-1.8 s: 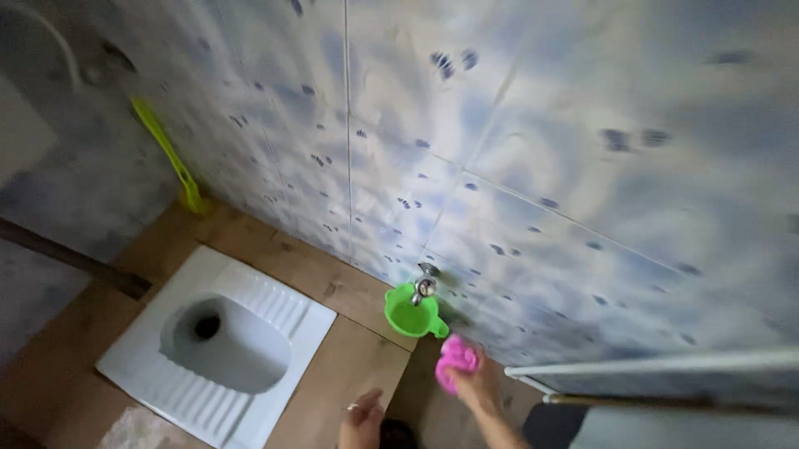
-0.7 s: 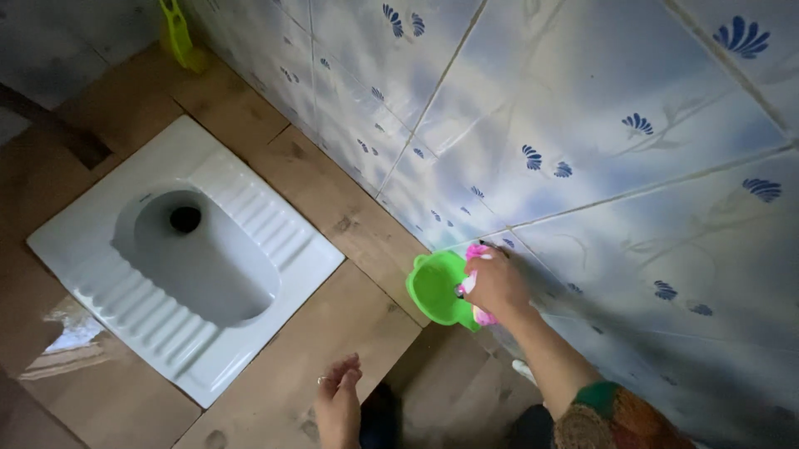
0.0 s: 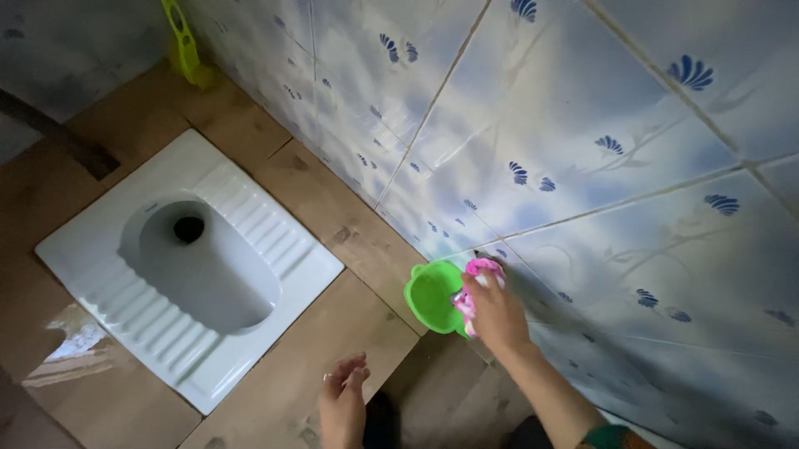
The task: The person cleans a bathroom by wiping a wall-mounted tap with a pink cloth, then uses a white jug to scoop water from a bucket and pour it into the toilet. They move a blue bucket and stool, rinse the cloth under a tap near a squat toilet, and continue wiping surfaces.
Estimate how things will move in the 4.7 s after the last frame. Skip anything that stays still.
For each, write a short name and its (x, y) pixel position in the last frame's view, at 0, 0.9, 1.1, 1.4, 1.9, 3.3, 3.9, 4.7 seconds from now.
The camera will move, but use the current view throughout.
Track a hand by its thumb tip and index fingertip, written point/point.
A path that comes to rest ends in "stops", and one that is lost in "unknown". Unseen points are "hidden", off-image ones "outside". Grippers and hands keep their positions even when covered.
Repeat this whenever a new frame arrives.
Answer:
pink cloth: (474, 287) (440, 311) (433, 300) (434, 312) (432, 325) (455, 277) (478, 304) (451, 271)
left hand: (358, 370)/(366, 360) (357, 367)/(362, 356) (346, 367)/(353, 358) (351, 369)/(356, 359) (343, 381)/(350, 372) (341, 376)/(349, 372) (365, 373)/(371, 363) (367, 347)/(376, 336)
right hand: (470, 306)/(463, 279) (440, 288)/(452, 290) (442, 280)/(441, 292) (443, 293)/(454, 289) (443, 309)/(447, 315) (475, 274)/(476, 281) (459, 259)/(464, 263) (470, 262)/(468, 261)

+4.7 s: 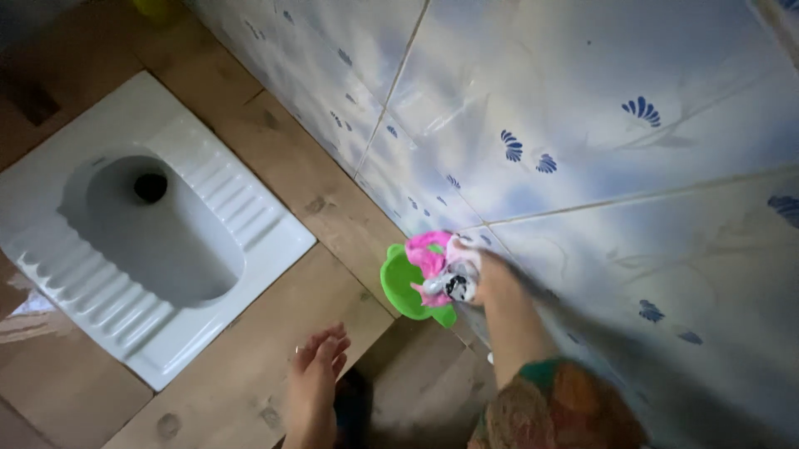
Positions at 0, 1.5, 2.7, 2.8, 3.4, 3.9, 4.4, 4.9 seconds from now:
pink cloth: (434, 259) (421, 286) (425, 257) (444, 260) (423, 339) (304, 354) (252, 398) (249, 399)
chrome tap knob: (458, 287) (458, 287) (458, 287) (458, 287) (458, 287) (458, 287) (455, 291) (480, 291)
left hand: (332, 342)/(344, 329) (298, 374)/(306, 363) (260, 361)/(271, 348) (250, 365)/(261, 351) (373, 355)/(379, 347) (303, 357)/(292, 347) (248, 404)/(234, 387) (245, 399)/(232, 388)
right hand: (456, 251)/(454, 249) (430, 285)/(424, 295) (437, 300)/(461, 263) (435, 295)/(457, 265) (432, 354)/(436, 344) (469, 299)/(476, 295) (449, 287)/(454, 282) (465, 305)/(462, 301)

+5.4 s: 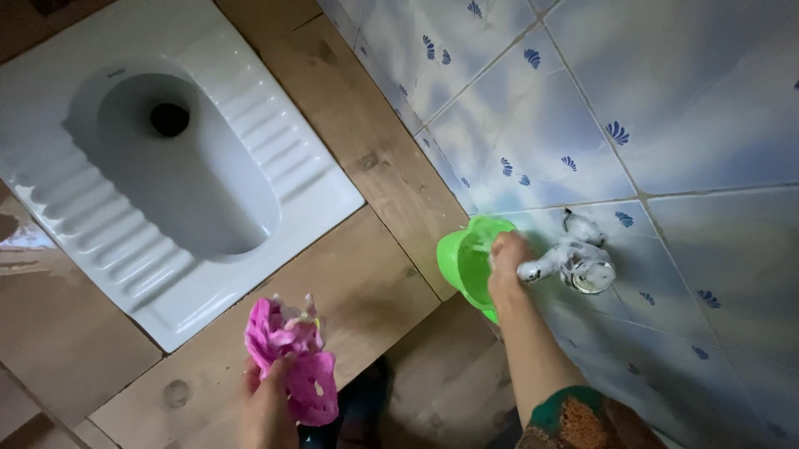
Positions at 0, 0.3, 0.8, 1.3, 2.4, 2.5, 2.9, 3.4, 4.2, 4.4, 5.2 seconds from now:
pink cloth: (292, 357) (294, 359) (295, 354) (302, 346) (300, 351) (300, 352) (297, 353) (296, 356) (296, 355) (290, 364) (267, 416)
green plastic jug: (473, 264) (473, 264) (473, 264) (473, 264) (473, 264) (473, 264) (473, 264) (473, 264) (483, 263) (472, 258) (628, 410)
left hand: (292, 358)/(276, 343) (295, 363)/(280, 347) (293, 356)/(278, 341) (301, 345)/(289, 329) (298, 350)/(286, 334) (298, 351)/(286, 334) (295, 354)/(284, 337) (294, 355)/(285, 339) (296, 354)/(282, 341) (290, 361)/(279, 343) (260, 422)/(244, 383)
right hand: (494, 245)/(505, 249) (507, 234)/(499, 224) (497, 226)/(503, 235) (501, 216)/(494, 222) (498, 221)/(501, 231) (507, 216)/(500, 224) (499, 235)/(508, 245) (494, 228)/(500, 247) (484, 292)/(494, 302) (476, 290)/(477, 298) (645, 381)/(624, 385)

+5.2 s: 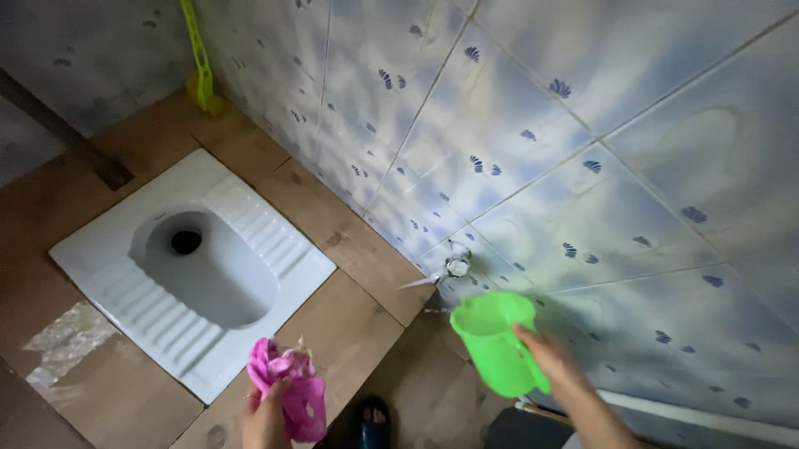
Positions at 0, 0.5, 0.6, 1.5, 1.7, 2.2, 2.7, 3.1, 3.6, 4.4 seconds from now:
pink cloth: (290, 387) (293, 385) (295, 383) (311, 375) (312, 374) (300, 379) (299, 380) (297, 378) (273, 384) (275, 395)
green plastic jug: (499, 340) (512, 329) (510, 338) (527, 350) (531, 322) (523, 331) (519, 314) (471, 342) (423, 294) (434, 297)
left hand: (287, 382)/(273, 375) (292, 381)/(283, 368) (294, 379)/(286, 368) (311, 369)/(302, 359) (312, 369)/(303, 362) (300, 372)/(290, 365) (298, 374)/(288, 366) (295, 376)/(287, 365) (272, 380)/(268, 370) (273, 391)/(259, 385)
right hand: (515, 327)/(516, 341) (541, 330)/(538, 331) (539, 334)/(537, 336) (549, 325)/(540, 326) (546, 281)/(540, 300) (568, 314)/(558, 315) (504, 279)/(535, 280) (504, 317)/(500, 332) (444, 312)/(440, 315) (444, 317)/(446, 324)

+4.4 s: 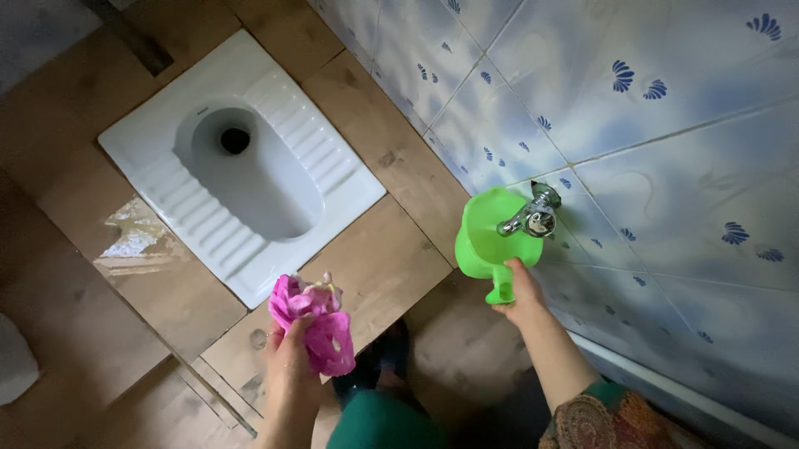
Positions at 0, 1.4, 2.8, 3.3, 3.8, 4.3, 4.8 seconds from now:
pink cloth: (312, 322) (325, 310) (326, 301) stops
green plastic jug: (498, 237) (610, 300) (472, 230) stops
left hand: (310, 319)/(297, 308) (323, 311)/(311, 295) (326, 298)/(316, 289) (332, 295)/(319, 286) (330, 294)/(317, 291) (327, 297)/(317, 290) (326, 299)/(314, 291)
right hand: (507, 262)/(506, 269) (634, 267)/(610, 299) (490, 257)/(485, 264) (507, 209)/(508, 215) (470, 197)/(456, 202) (466, 220)/(454, 230) (463, 260)/(461, 257)

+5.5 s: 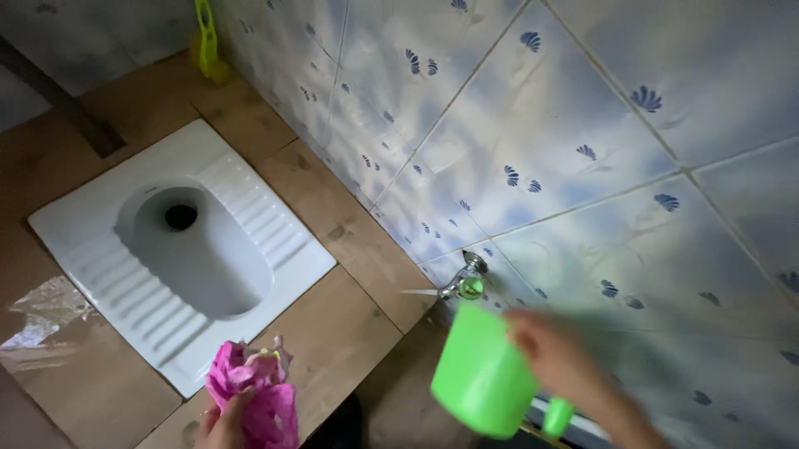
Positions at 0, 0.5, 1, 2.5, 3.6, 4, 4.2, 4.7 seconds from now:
pink cloth: (255, 392) (258, 400) (241, 410) (255, 393) outside outside outside outside
green plastic jug: (487, 370) (488, 366) (398, 314) (395, 321) (363, 305) (373, 280) (427, 254) (576, 263)
left hand: (251, 391)/(235, 384) (256, 397)/(244, 393) (239, 411)/(224, 406) (252, 392)/(243, 381) outside outside outside outside
right hand: (512, 337)/(500, 328) (485, 367)/(470, 354) (404, 341)/(395, 336) (461, 328)/(462, 321) (361, 321)/(379, 302) (299, 324)/(333, 290) (355, 315)/(388, 270) (511, 292)/(549, 248)

